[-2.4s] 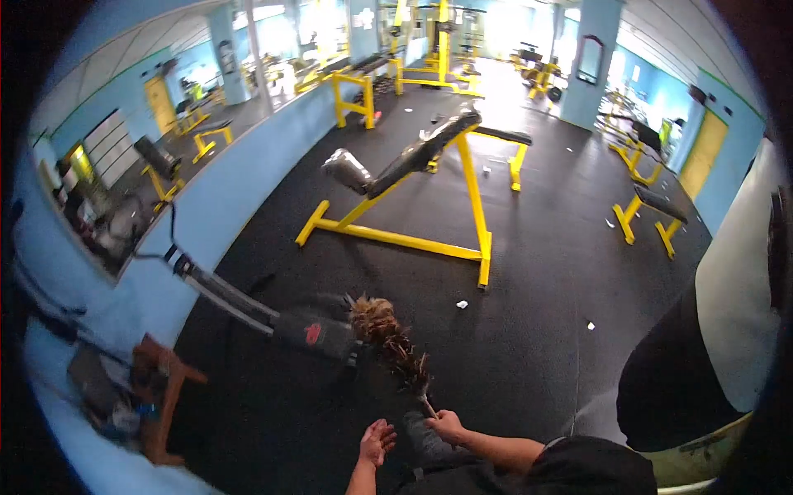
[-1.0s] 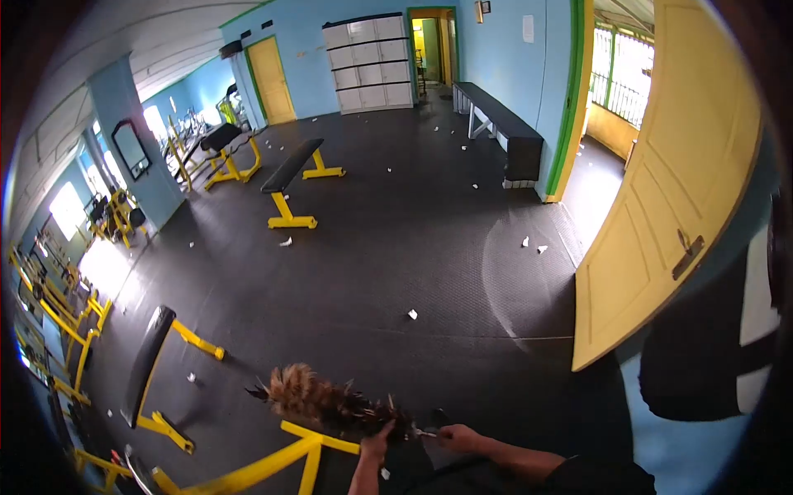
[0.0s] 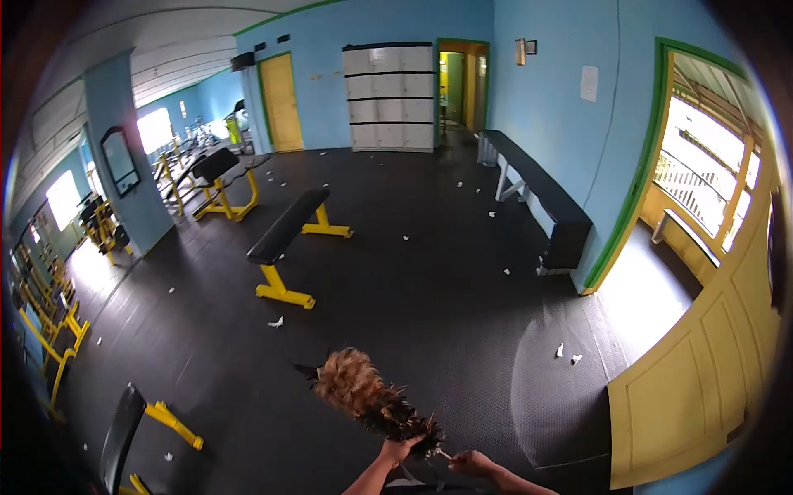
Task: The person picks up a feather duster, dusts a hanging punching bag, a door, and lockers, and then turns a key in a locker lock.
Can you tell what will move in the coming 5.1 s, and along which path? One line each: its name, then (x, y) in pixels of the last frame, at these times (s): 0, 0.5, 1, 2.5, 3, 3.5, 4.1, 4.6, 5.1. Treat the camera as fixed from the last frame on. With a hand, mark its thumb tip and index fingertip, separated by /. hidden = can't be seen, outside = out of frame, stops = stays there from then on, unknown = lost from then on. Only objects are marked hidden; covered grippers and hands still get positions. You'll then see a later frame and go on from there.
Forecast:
brown feather duster: (378, 405) (427, 298) (449, 222) (426, 154) (444, 124) (421, 119) (433, 110) (430, 83) (430, 58)
left hand: (421, 437)/(417, 427) (453, 323)/(456, 318) (461, 227)/(459, 225) (420, 140)/(414, 140) (420, 124)/(417, 123) (409, 126)/(409, 127) (409, 108)/(407, 107) (402, 99)/(400, 97) (397, 79)/(396, 76)
right hand: (449, 470)/(452, 467) (458, 362)/(458, 369) (478, 276)/(477, 283) (459, 176)/(461, 179) (446, 139)/(446, 142) (430, 128)/(430, 131) (433, 121)/(431, 121) (428, 95)/(428, 96) (429, 71)/(430, 71)

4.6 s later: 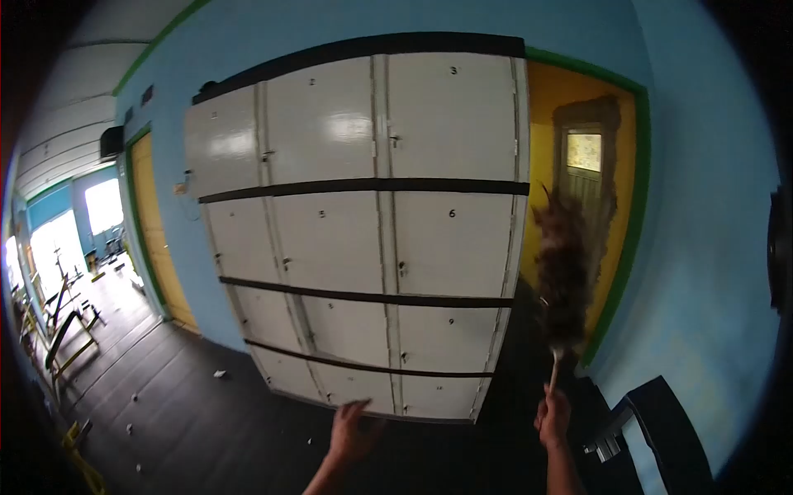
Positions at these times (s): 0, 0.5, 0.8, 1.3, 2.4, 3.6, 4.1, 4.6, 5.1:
brown feather duster: (563, 285) (547, 104) (425, 79) (455, 52) (281, 78) (187, 114) (180, 114) (176, 115) (171, 120)
white locker door number 1: (223, 142) (223, 142) (223, 142) (223, 142) (224, 144) (218, 146) (207, 150) (203, 151) (200, 154)
left hand: (381, 425)/(369, 402) (354, 240)/(349, 217) (385, 214)/(385, 191) (334, 206)/(330, 185) (260, 163)/(260, 146) (190, 170)/(188, 156) (185, 172)/(183, 158) (190, 168)/(188, 152) (189, 170)/(190, 156)
right hand: (550, 392)/(546, 392) (540, 189)/(545, 184) (470, 142)/(468, 131) (467, 121)/(467, 112) (324, 88)/(324, 84) (209, 120)/(211, 116) (193, 111)/(194, 109) (184, 117)/(188, 115) (178, 130)/(181, 126)

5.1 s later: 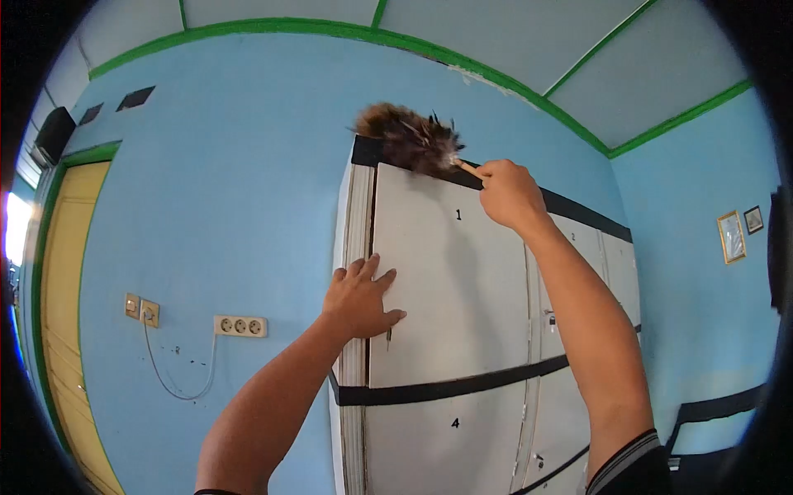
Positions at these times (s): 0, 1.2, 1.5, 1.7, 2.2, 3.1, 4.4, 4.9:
brown feather duster: (416, 142) (370, 200) (318, 208) (314, 197) (283, 206) (327, 224) (443, 376) (494, 468)
small locker key with tag: (389, 334) (389, 334) (389, 334) (389, 334) (377, 327) stops
left hand: (400, 314)/(388, 272) (381, 309)/(374, 279) (373, 279)/(368, 280) (369, 282)/(370, 277) (311, 271)/(310, 284) (339, 291)/(340, 305) (365, 439)/(336, 383) (373, 441)/(335, 403)
right hand: (494, 193)/(493, 188) (428, 325)/(429, 310) (392, 323)/(383, 316) (386, 311)/(377, 309) (374, 313)/(377, 320) (376, 307)/(380, 314) (453, 475)/(458, 468) outside

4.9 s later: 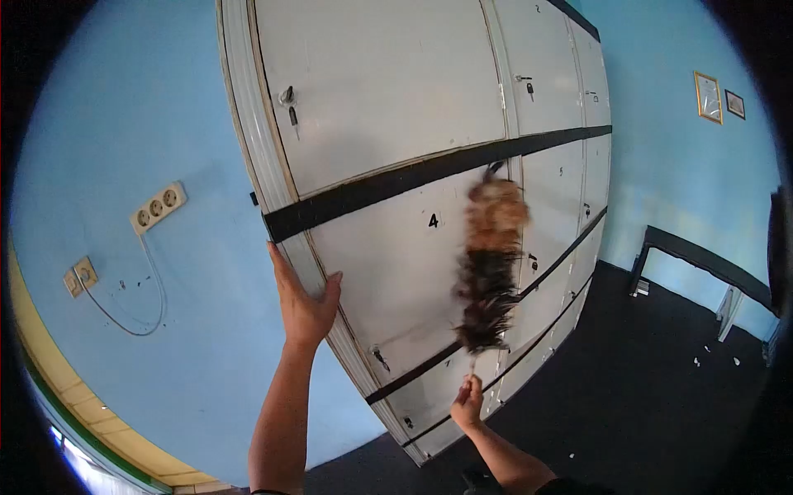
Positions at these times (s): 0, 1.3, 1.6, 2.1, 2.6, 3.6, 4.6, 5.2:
brown feather duster: (488, 275) (356, 361) (223, 233) (155, 61) (211, 156) (367, 419) (407, 481) (440, 429)
left hand: (336, 278)/(269, 244) (307, 395)/(310, 370) (259, 356)/(245, 321) (289, 313)/(284, 268) (275, 303)/(288, 280) (360, 439)/(358, 436) outside outside
right hand: (461, 388)/(464, 380) (528, 371)/(496, 349) (421, 299)/(343, 229) (183, 18)/(189, 14) (274, 243)/(270, 204) (405, 465)/(407, 464) (445, 494)/outside (382, 484)/(375, 487)

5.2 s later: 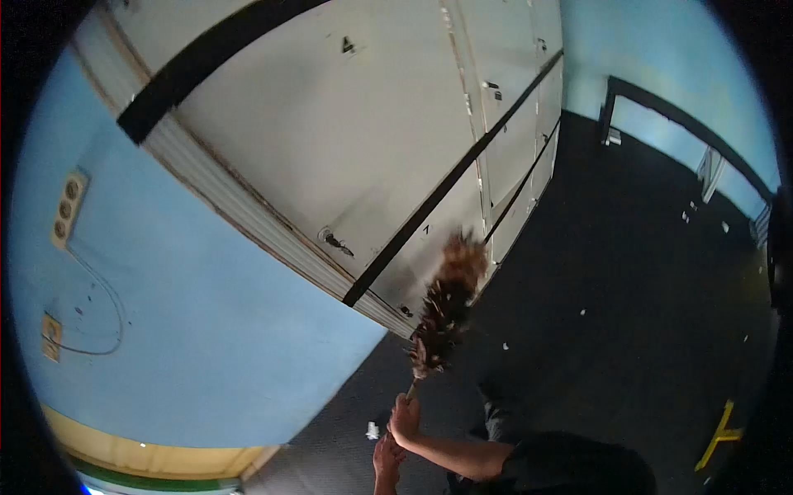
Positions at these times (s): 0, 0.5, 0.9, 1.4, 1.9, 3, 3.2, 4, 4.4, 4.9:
brown feather duster: (444, 316) (252, 159) (380, 21) (448, 264) (439, 296) (493, 274) (504, 260) (499, 253) (504, 250) (509, 225)
left hand: (386, 440)/(391, 439) (324, 437)/(328, 424) (325, 434)/(328, 414) (363, 426)/(359, 413) (366, 414)/(357, 405) (476, 305)/(477, 315) (492, 280)/(494, 287) (496, 273)/(496, 282) (498, 268)/(491, 274) (498, 238)/(487, 215)
right hand: (404, 398)/(399, 403) (321, 332)/(318, 327) (329, 214)/(325, 213) (386, 339)/(384, 343) (386, 362)/(378, 368) (467, 310)/(460, 315) (495, 280)/(499, 292) (482, 216)/(483, 217) (495, 207)/(494, 211) (503, 212)/(501, 213)

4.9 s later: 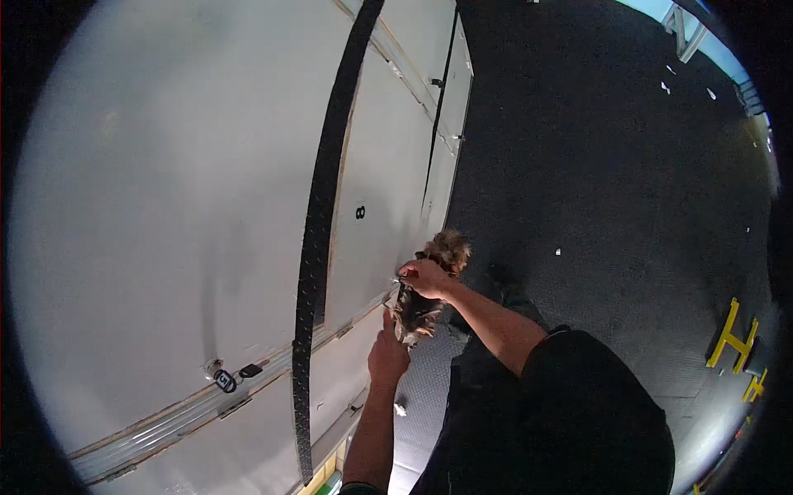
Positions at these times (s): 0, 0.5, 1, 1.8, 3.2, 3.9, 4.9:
brown feather duster: (418, 309) (408, 304) (406, 300) (400, 312) (399, 310) (402, 313) (408, 330)
left hand: (406, 347)/(382, 314) (395, 340)/(371, 302) (381, 337)/(374, 295) (378, 339)/(375, 297) (380, 334)/(370, 294) (380, 342)/(368, 301) (389, 361)/(372, 328)
right hand: (405, 281)/(403, 275) (402, 279)/(401, 275) (432, 277)/(427, 265) (412, 279)/(412, 272) (396, 279)/(398, 276) (389, 278)/(388, 276) (392, 282)/(399, 280)

